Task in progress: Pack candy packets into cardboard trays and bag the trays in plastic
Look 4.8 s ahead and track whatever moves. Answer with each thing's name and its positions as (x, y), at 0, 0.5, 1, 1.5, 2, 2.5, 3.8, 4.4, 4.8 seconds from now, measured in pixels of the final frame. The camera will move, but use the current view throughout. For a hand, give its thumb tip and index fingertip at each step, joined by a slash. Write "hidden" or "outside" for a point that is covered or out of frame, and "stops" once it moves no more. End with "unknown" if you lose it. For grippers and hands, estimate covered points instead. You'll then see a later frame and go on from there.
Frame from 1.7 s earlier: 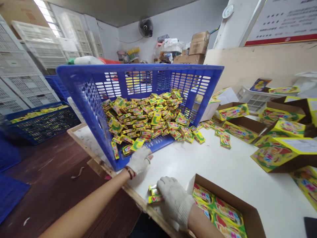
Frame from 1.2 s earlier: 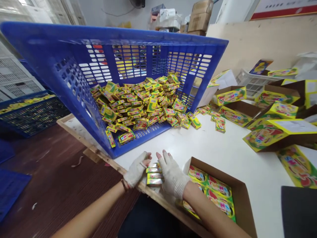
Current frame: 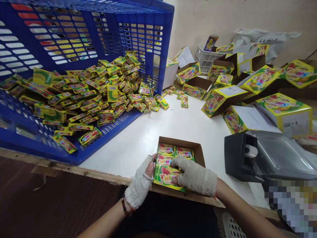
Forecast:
stack of yellow candy packets: (168, 176) (170, 154) (165, 147) (164, 151) (165, 149) (165, 149) hidden hidden hidden
yellow candy packet: hidden hidden hidden hidden (103, 115) (158, 137) (164, 157) (164, 157) hidden
yellow candy packet: (90, 137) (90, 137) (90, 137) (90, 137) (90, 137) (90, 137) (128, 149) (148, 146) (169, 139)
left hand: (153, 161)/(159, 154) (161, 179)/(164, 169) (183, 195)/(171, 179) (182, 201)/(172, 178) (114, 125)/(116, 118) (152, 137)/(154, 127) (123, 153)/(124, 143) (146, 154)/(139, 138) (175, 175)/(169, 166)
right hand: (173, 180)/(170, 168) (173, 156)/(172, 155) (172, 147)/(167, 144) (168, 153)/(160, 147) (167, 162)/(169, 147) (176, 149)/(174, 136) (176, 160)/(161, 154) (169, 159)/(165, 157) (174, 138)/(168, 133)

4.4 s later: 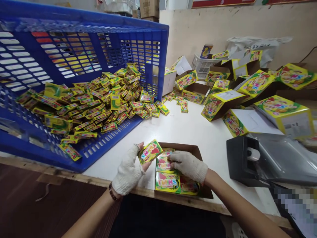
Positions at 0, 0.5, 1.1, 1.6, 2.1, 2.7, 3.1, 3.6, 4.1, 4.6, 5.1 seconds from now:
yellow candy packet: (150, 151) (171, 144) hidden hidden hidden hidden hidden hidden hidden hidden hidden
handful of yellow candy packets: hidden hidden hidden hidden (87, 108) (129, 147) (155, 146) (180, 152) (190, 182) (192, 183) (188, 187)
yellow candy packet: hidden hidden hidden hidden hidden hidden (124, 149) (124, 149) (124, 149) (129, 149) (165, 157)
left hand: (148, 159)/(142, 144) (177, 181)/(171, 171) (180, 155)/(179, 147) (114, 122)/(108, 116) (99, 118)/(92, 106) (132, 153)/(125, 150) (142, 145)/(151, 144) (174, 158)/(172, 163) (175, 174)/(175, 170) (126, 155)/(127, 147) (164, 156)/(166, 152)
right hand: (171, 164)/(167, 162) (175, 143)/(169, 138) (163, 155)/(163, 154) (164, 158)/(161, 153) (164, 158)/(159, 153) (165, 158)/(161, 156) (160, 147)/(157, 146) (183, 146)/(183, 131) (197, 170)/(188, 172) (200, 179)/(191, 174) (195, 191)/(189, 183)

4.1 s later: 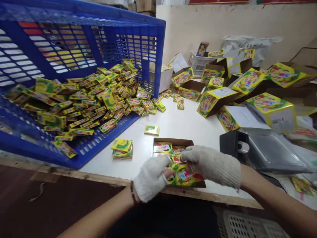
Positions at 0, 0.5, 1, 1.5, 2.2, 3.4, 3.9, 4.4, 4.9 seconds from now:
yellow candy packet: (121, 145) (126, 145) (161, 150) (173, 148) (184, 161) (182, 162) hidden hidden hidden
yellow candy packet: (121, 153) (121, 153) (121, 153) (121, 153) (133, 146) (181, 149) hidden hidden hidden
left hand: (170, 167)/(171, 163) (123, 151)/(124, 143) (160, 150)/(162, 146) (177, 154)/(175, 145) (133, 153)/(131, 145) (176, 166)/(173, 158) (193, 171)/(191, 152) (194, 175)/(192, 156) (191, 176)/(190, 160)
right hand: (191, 162)/(183, 164) (194, 171)/(186, 167) (190, 182)/(184, 175) (177, 148)/(173, 145) (186, 162)/(179, 158) (187, 145)/(184, 146) (192, 143)/(188, 144) (191, 143)/(187, 143) (190, 143)/(186, 141)

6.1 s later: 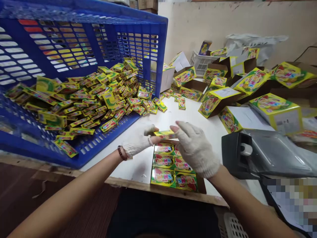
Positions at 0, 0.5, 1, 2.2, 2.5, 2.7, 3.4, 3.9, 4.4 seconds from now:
yellow candy packet: (164, 133) (187, 177) (186, 174) (187, 180) stops
yellow candy packet: (131, 146) (131, 145) (140, 148) (169, 144) (181, 140) (189, 164) (184, 163) stops
yellow candy packet: (109, 126) (109, 126) (109, 126) (109, 126) (109, 126) (109, 126) (143, 127) (183, 150) hidden
left hand: (161, 136)/(161, 132) (136, 145)/(127, 137) (140, 140)/(133, 142) (170, 147)/(165, 143) (170, 151)/(165, 142) (135, 137)/(132, 131) (146, 134)/(137, 124) (176, 178)/(172, 161) (195, 173)/(195, 153)
right hand: (176, 137)/(171, 129) (194, 176)/(189, 174) (190, 171)/(188, 172) (179, 172)/(175, 165) (185, 145)/(179, 138) (192, 160)/(185, 159) (171, 145)/(169, 141) (187, 148)/(183, 147) (190, 141)/(188, 144)

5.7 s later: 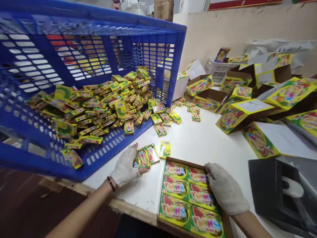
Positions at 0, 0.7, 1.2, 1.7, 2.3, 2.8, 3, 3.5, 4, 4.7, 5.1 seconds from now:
open cardboard tray: (193, 197) (192, 198) (193, 200) (193, 200) (193, 200) (193, 205) (193, 205) (193, 205) (193, 205) (188, 199) (187, 196)
small bunch of yellow candy packets: (142, 159) (126, 164) (153, 166) (195, 199) (174, 210) (176, 213) stops
yellow candy packet: (152, 153) (152, 153) (152, 153) (152, 153) (152, 153) (157, 148) (178, 151) (175, 183) (176, 187) stops
yellow candy packet: (165, 149) (165, 149) (165, 149) (165, 149) (165, 149) (165, 149) (167, 149) (171, 148) (177, 160) (174, 167) (174, 167)
yellow candy packet: (160, 130) (160, 130) (160, 130) (160, 130) (160, 130) (160, 130) (160, 130) (160, 130) (160, 130) (160, 130) (164, 123)
left hand: (145, 168)/(140, 145) (133, 166)/(124, 153) (149, 168)/(148, 143) (180, 198)/(187, 179) (160, 188)/(162, 173) (158, 153)/(152, 138) (170, 158)/(168, 135) (171, 156)/(170, 151) unknown
right hand: (209, 171)/(203, 170) (209, 171)/(204, 172) (199, 169)/(195, 157) (180, 195)/(182, 170) (178, 198)/(173, 196) (183, 189)/(178, 174) (188, 158)/(189, 141) (181, 179)/(179, 174) (187, 162)/(185, 148) (189, 163)/(185, 160) (189, 158)/(184, 155)

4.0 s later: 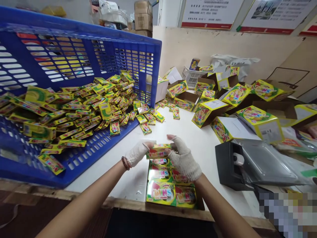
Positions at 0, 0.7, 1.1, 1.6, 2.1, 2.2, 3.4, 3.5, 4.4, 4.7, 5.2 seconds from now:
open cardboard tray: (173, 182) (169, 178) (168, 174) (170, 176) (170, 176) (170, 176) (170, 176) (170, 176) (168, 177) (170, 165) (170, 165)
yellow candy packet: (159, 151) (158, 157) (158, 157) (158, 157) hidden hidden hidden hidden hidden hidden hidden
yellow candy packet: (146, 128) (146, 128) (149, 122) (148, 132) (165, 149) (163, 157) (157, 157) hidden hidden hidden hidden
yellow candy packet: (115, 128) (115, 128) (115, 128) (115, 128) (115, 128) (115, 128) (127, 131) (149, 140) (154, 166) hidden hidden
yellow candy packet: hidden hidden hidden hidden (141, 118) (141, 118) (141, 118) (141, 118) (141, 118) (146, 117) (151, 129)
right hand: (168, 150)/(166, 140) (170, 152)/(167, 151) (169, 148)/(166, 147) (167, 137)/(164, 136) (170, 146)/(170, 144) (170, 155)/(169, 153) (163, 148)/(160, 146) (160, 146)/(158, 142) (154, 173)/(151, 155) (151, 177)/(148, 158) (149, 166)/(152, 151)

